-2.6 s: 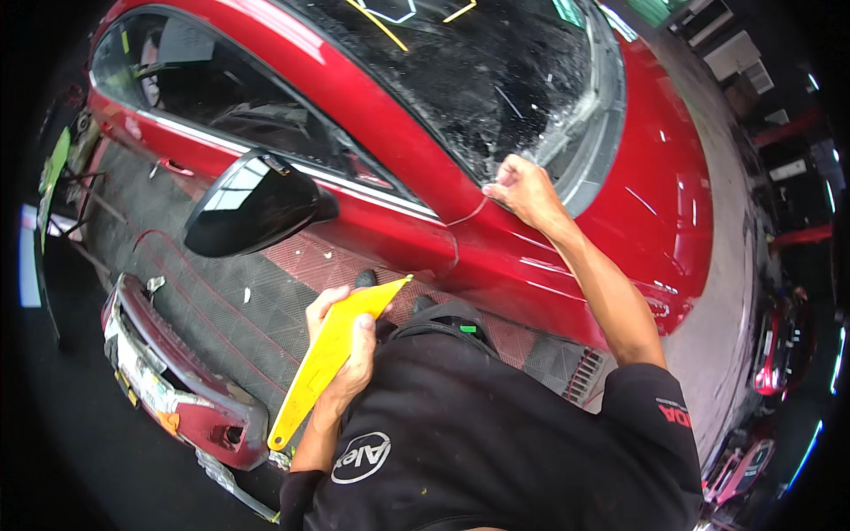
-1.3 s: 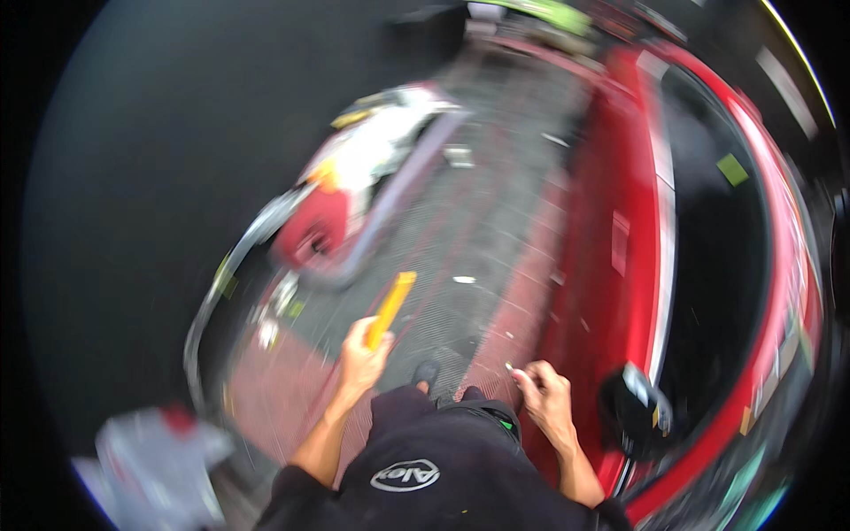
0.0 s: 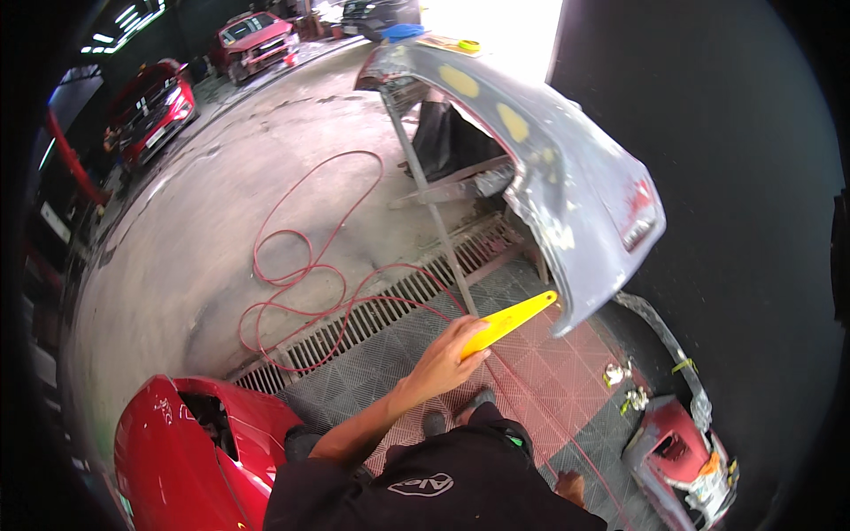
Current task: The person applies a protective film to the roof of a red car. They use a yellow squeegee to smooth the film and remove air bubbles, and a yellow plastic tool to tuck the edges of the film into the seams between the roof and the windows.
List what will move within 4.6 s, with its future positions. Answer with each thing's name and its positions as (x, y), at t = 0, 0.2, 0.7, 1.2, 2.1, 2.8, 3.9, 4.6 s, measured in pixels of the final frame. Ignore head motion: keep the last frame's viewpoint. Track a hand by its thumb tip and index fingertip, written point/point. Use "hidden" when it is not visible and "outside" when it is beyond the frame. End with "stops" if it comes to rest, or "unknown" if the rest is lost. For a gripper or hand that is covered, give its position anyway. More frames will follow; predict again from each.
yellow plastic tool: (505, 323) (515, 241) (528, 97) (572, 111) hidden hidden hidden hidden
left hand: (486, 354)/(483, 324) (488, 266)/(494, 235) (506, 95)/(516, 86) (569, 129)/(566, 123) unknown
right hand: (558, 477)/(566, 481) (552, 451)/(558, 458) (534, 441)/(526, 448) (402, 475)/(392, 477) outside unknown

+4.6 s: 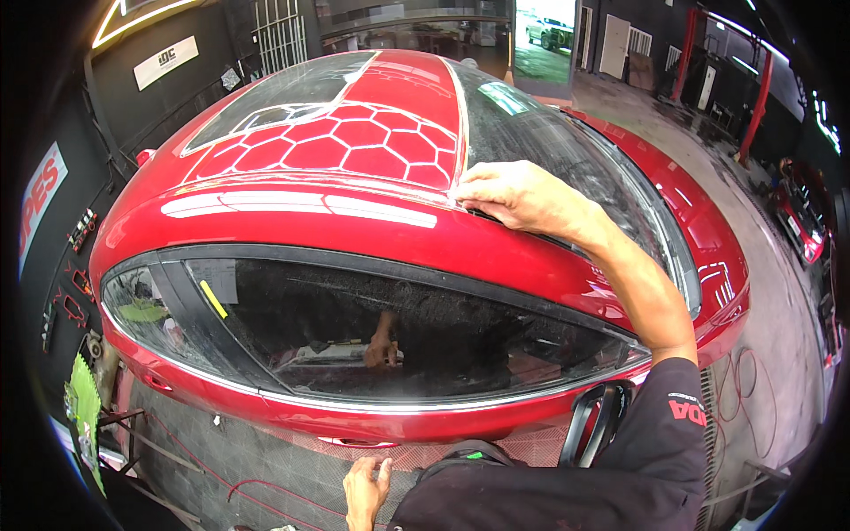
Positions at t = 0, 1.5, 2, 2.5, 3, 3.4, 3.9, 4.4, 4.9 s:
yellow-green masking tape strip: (462, 119) (462, 119) (462, 119) (462, 119) (462, 119) (464, 125) (470, 149) (495, 127) (505, 97)
right hand: (476, 207)/(462, 196) (481, 202)/(459, 195) (464, 199)/(460, 196) (482, 201)/(474, 194) (453, 196)/(478, 204) (466, 189)/(478, 198) (490, 168)/(501, 161) (534, 105)/(545, 95) (560, 66)/(573, 58)

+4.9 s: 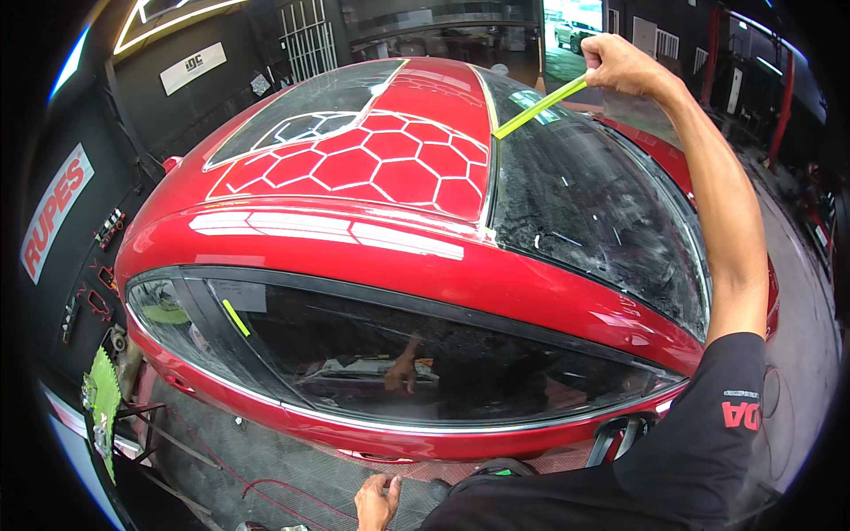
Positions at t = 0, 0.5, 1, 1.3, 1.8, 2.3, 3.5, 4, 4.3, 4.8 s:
yellow-green masking tape strip: (535, 110) (543, 83) (558, 63) (558, 54) (564, 131) stops
left hand: (399, 480)/(391, 484) (398, 493)/(389, 493) (401, 500)/(393, 500) (405, 515)/(397, 512) (413, 526)/(406, 527) (398, 515)/(392, 517) (412, 513)/(408, 515) (396, 522)/(390, 523) (385, 522)/(380, 522) (391, 511)/(385, 511)
right hand: (592, 78)/(606, 69) (608, 49)/(601, 35) (626, 25)/(628, 18) (647, 20)/(648, 16) (678, 111)/(668, 101) (500, 232)/(494, 228) (510, 226)/(514, 232) (514, 220)/(519, 229) (510, 226)/(511, 229) (505, 231)/(509, 233)

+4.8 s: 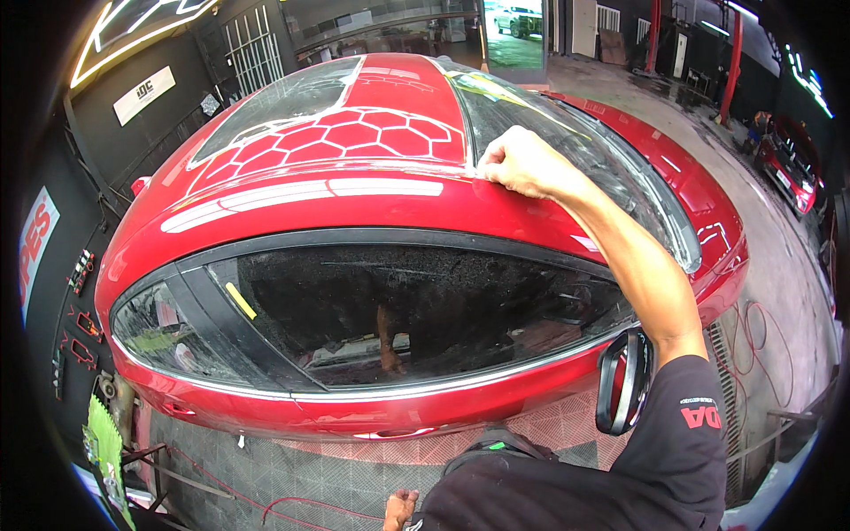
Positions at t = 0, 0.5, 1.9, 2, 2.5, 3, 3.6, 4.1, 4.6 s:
yellow-green masking tape strip: (405, 163) (405, 163) (405, 163) (405, 163) (405, 163) (457, 181) (448, 170) (436, 178) (422, 166)
left hand: (418, 493)/(411, 496) (422, 491)/(417, 492) (405, 444)/(394, 439) (404, 428)/(394, 416) (431, 197)/(427, 181) (459, 169)/(454, 171) (461, 167)/(444, 175) (448, 158)/(440, 171) (429, 145)/(424, 157)
right hand: (488, 173)/(491, 176) (481, 171)/(493, 178) (470, 173)/(495, 181) (470, 173)/(490, 183) (473, 175)/(492, 185) (472, 173)/(490, 189) (462, 153)/(470, 171) (473, 157)/(468, 164) (439, 159)/(430, 161)

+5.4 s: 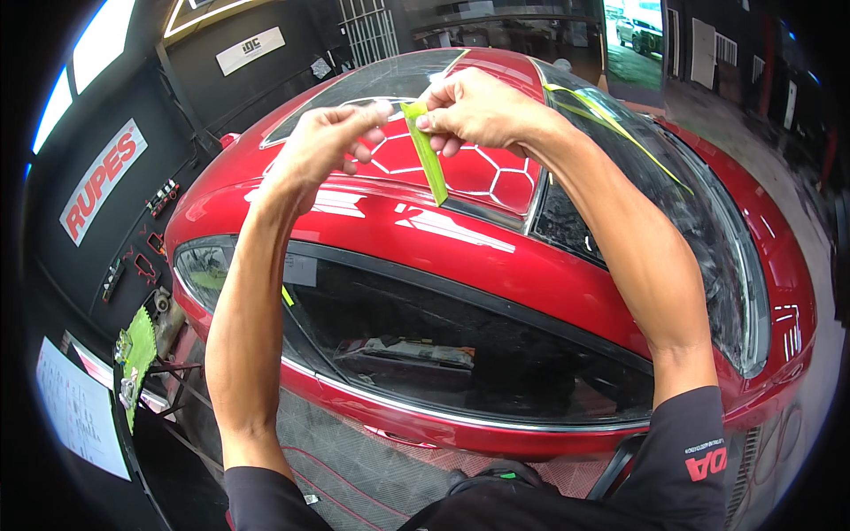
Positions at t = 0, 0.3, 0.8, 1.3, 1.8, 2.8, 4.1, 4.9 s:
yellow-green masking tape strip: (428, 154) (387, 128) (342, 115) (315, 97) (281, 106) (270, 138) (244, 143) (248, 147)
left hand: (389, 113)/(389, 130) (414, 165)/(404, 173) (348, 122)/(351, 140) (286, 85)/(308, 103) (294, 147)/(301, 152) (230, 142)/(241, 131) (211, 146)/(224, 135) (210, 149)/(225, 140)
right hand: (420, 119)/(421, 128) (366, 84)/(371, 90) (343, 80)/(371, 81) (329, 135)/(343, 143) (241, 95)/(258, 95) (342, 171)/(351, 173) (340, 174)/(347, 171) (352, 170)/(355, 168)

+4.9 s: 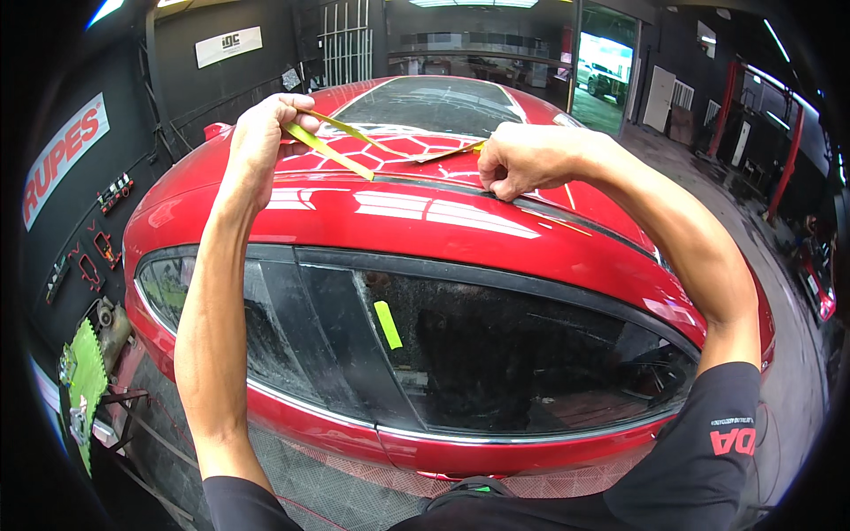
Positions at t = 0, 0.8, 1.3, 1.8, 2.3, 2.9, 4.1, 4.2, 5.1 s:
yellow-green masking tape strip: (332, 126) (358, 138) (480, 149) (480, 145) (480, 145) (480, 145) hidden hidden hidden
left hand: (285, 110)/(309, 104) (324, 103)/(345, 100) (469, 184)/(467, 178) (467, 186)/(463, 180) (477, 186)/(468, 182) (475, 185)/(471, 178) (475, 189)/(462, 183) stops

